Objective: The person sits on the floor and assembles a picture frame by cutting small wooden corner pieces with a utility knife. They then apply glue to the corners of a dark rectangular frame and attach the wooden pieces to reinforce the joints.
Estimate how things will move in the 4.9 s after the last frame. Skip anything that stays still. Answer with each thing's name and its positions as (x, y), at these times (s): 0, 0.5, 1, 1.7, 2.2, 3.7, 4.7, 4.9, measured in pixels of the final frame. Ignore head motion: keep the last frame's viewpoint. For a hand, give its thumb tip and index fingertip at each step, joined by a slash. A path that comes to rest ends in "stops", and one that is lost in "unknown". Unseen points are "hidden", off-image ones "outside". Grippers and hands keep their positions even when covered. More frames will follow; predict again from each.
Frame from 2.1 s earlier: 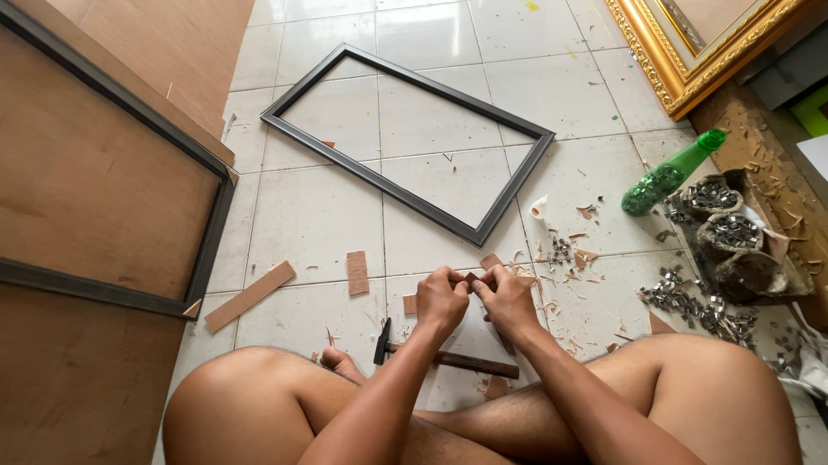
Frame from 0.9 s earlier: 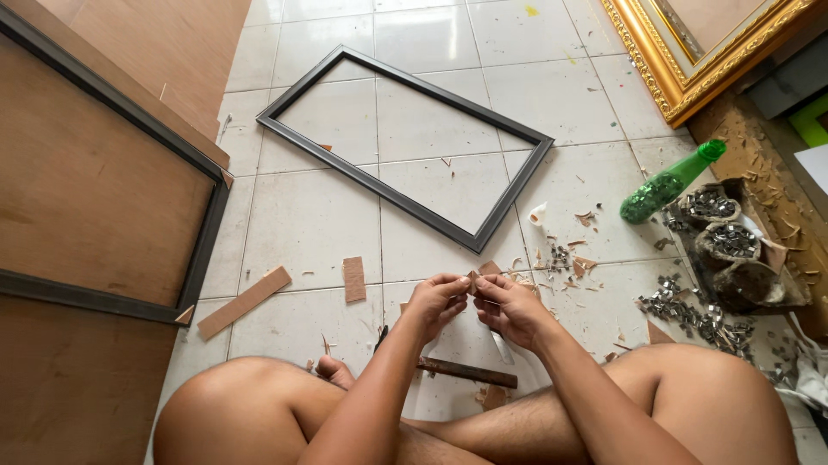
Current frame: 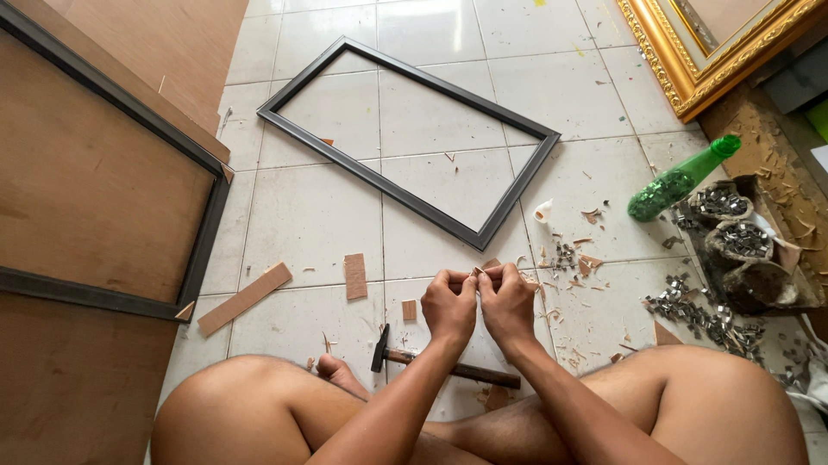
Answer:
small triangular wooden corner piece: (476, 271) (481, 274) (476, 270) (475, 273) (458, 270) (467, 299) (481, 301) (482, 302)
left hand: (473, 279)/(472, 281) (482, 266)/(484, 268) (476, 277)/(473, 276) (474, 283)/(475, 279) (458, 275)/(456, 270) (459, 301)/(463, 301) (483, 303)/(480, 299) (482, 300)/(480, 296)
right hand: (483, 275)/(486, 276) (486, 275)/(483, 271) (483, 272)/(483, 274) (480, 277)/(482, 283) (500, 285)/(509, 285) (480, 309)/(471, 305) (486, 294)/(480, 298) (489, 295)/(481, 297)

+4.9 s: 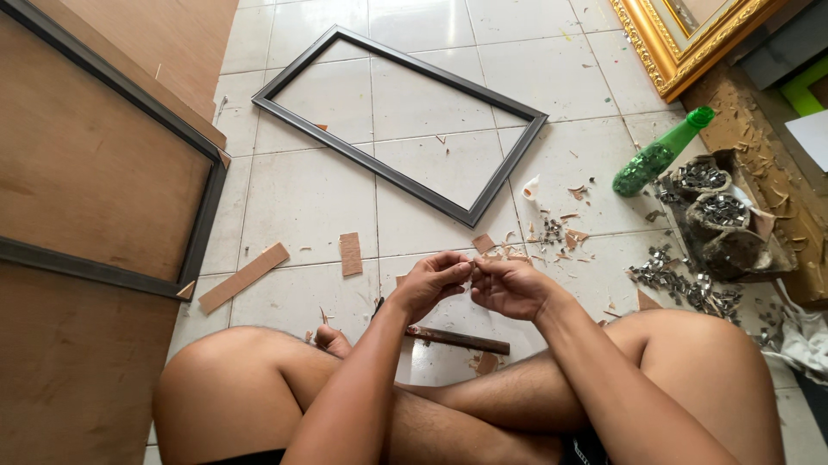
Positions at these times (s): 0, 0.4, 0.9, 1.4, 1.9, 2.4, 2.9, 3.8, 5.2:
small triangular wooden corner piece: (472, 269) (461, 255) (444, 264) (448, 260) (446, 261) (439, 263) (456, 263) (439, 274) (444, 273)
metal utility knife blade: hidden hidden (480, 279) (463, 268) (463, 267) (471, 278) (473, 277) (470, 275) (455, 275)
left hand: (472, 265)/(470, 262) (458, 247)/(454, 241) (445, 267)/(442, 266) (445, 266)/(447, 262) (442, 265)/(444, 264) (441, 266)/(446, 260) (441, 252)/(454, 261) (436, 269)/(443, 279) (438, 274)/(444, 276)
right hand: (479, 262)/(471, 265) (465, 271)/(468, 278) (488, 299)/(488, 287) (469, 273)/(456, 265) (472, 276)/(464, 266) (481, 284)/(473, 276) (467, 265)/(467, 271) (476, 284)/(482, 272) (467, 277)/(462, 283)

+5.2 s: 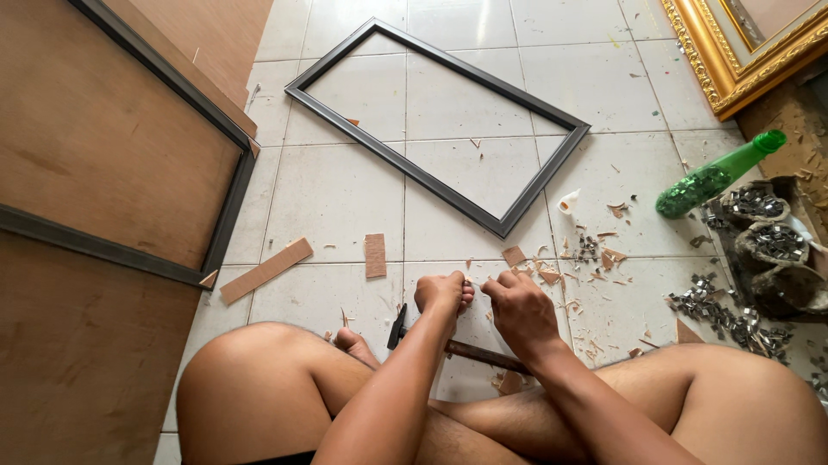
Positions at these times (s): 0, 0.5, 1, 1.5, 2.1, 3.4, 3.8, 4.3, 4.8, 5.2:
small triangular wooden corner piece: (467, 282) (470, 281) (470, 281) (471, 284) (469, 285) (470, 281) (469, 278) (487, 282) (473, 271) (482, 274)
metal utility knife blade: (481, 287) (482, 285) (482, 286) (484, 287) (482, 289) (478, 281) (474, 277) (497, 290) (498, 285) (494, 291)
left hand: (461, 282)/(467, 285) (462, 282)/(471, 286) (462, 282)/(471, 287) (464, 282)/(473, 288) (464, 283)/(473, 288) (463, 281)/(472, 286) (466, 280)/(473, 287) (494, 276)/(491, 293) (474, 283)/(479, 274) (483, 285)/(479, 279)
right hand: (494, 289)/(488, 295) (494, 289)/(490, 297) (493, 290)/(489, 296) (495, 292)/(487, 288) (490, 293)/(480, 290) (488, 286)/(482, 292) (483, 284)/(476, 286) (491, 288)/(496, 284) (493, 291)/(497, 278) (490, 289)/(493, 277)

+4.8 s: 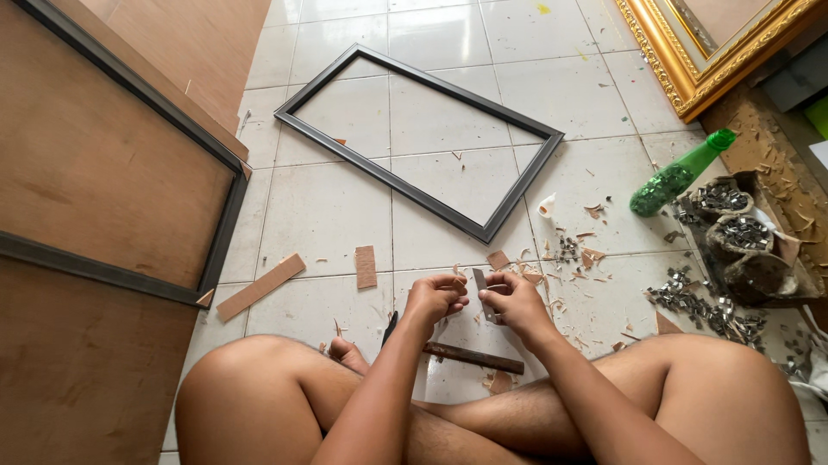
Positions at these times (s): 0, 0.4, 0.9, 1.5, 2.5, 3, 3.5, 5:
metal utility knife blade: (483, 289) (479, 295) (475, 282) (472, 282) (458, 279) (459, 281) (472, 284) (464, 287)
left hand: (461, 289)/(466, 280) (469, 290)/(465, 285) (450, 287)/(449, 279) (437, 286)/(446, 272) (447, 281)/(447, 285) (446, 283)/(446, 284) (448, 288)/(455, 291) (446, 290)/(456, 294)
right hand: (478, 295)/(482, 283) (475, 293)/(477, 282) (481, 291)/(477, 281) (478, 292)/(476, 281) (463, 287)/(454, 279) (467, 290)/(456, 285) (480, 294)/(469, 280) (476, 293)/(464, 296)

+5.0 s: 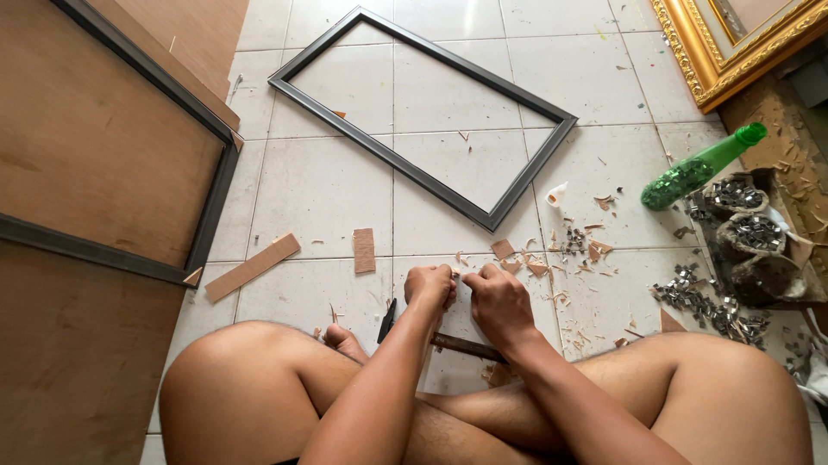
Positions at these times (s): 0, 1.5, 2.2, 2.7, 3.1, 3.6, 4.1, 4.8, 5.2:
small triangular wooden corner piece: (455, 275) (473, 242) (499, 217) (491, 218) (494, 221) (492, 220) (493, 218) (490, 216) hidden
metal utility knife blade: (466, 276) (489, 282) stops
small white glue bottle: (555, 195) (555, 195) (555, 195) (555, 195) (555, 195) (555, 195) (555, 195) (540, 191) (522, 213)
left hand: (446, 278)/(456, 283) (464, 238)/(466, 253) (469, 212)/(474, 207) (478, 229)/(487, 217) (478, 231)/(492, 220) (479, 230)/(491, 217) (479, 232)/(490, 215) (491, 245)/(501, 224) (485, 243)/(493, 216)
right hand: (478, 284)/(465, 286) (495, 228)/(487, 231) (510, 211)/(506, 220) (499, 216)/(501, 224) (504, 210)/(504, 215) (497, 215)/(497, 216) (515, 186)/(518, 223) (525, 189)/(525, 192) (516, 225)/(516, 228)

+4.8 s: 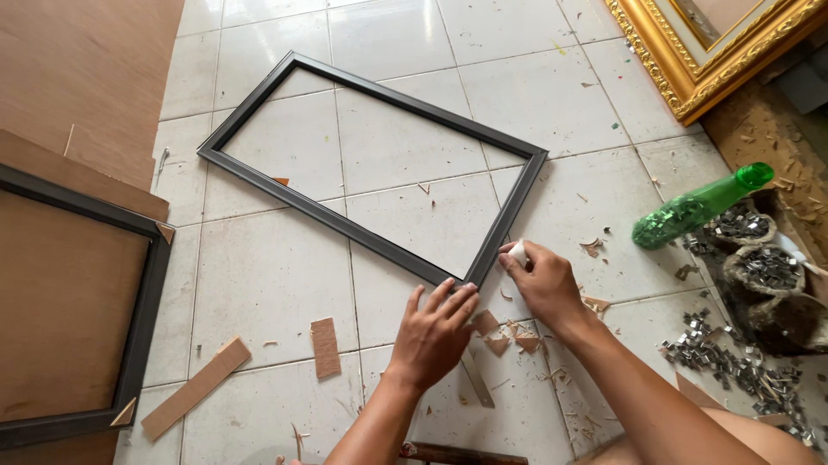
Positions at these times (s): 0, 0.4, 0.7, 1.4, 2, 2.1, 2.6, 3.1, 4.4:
small triangular wooden corner piece: (466, 289) hidden hidden hidden hidden hidden hidden hidden (432, 283)
small white glue bottle: (519, 253) (502, 283) (502, 293) (493, 297) (492, 298) (493, 300) (492, 295) (480, 303) (518, 256)
left hand: (472, 324)/(479, 298) (464, 321)/(469, 289) (455, 310)/(454, 288) (445, 304)/(454, 289) (445, 304)/(453, 289) (445, 304)/(453, 289) (445, 305)/(453, 290) (437, 301)/(446, 288) (427, 286)/(438, 280)
right hand: (501, 254)/(502, 253) (497, 299)/(498, 299) (496, 315)/(499, 315) (483, 302)/(488, 308) (483, 304)/(492, 317) (483, 303)/(494, 318) (483, 298)/(496, 317) (471, 307)/(486, 320) (514, 267)/(517, 264)

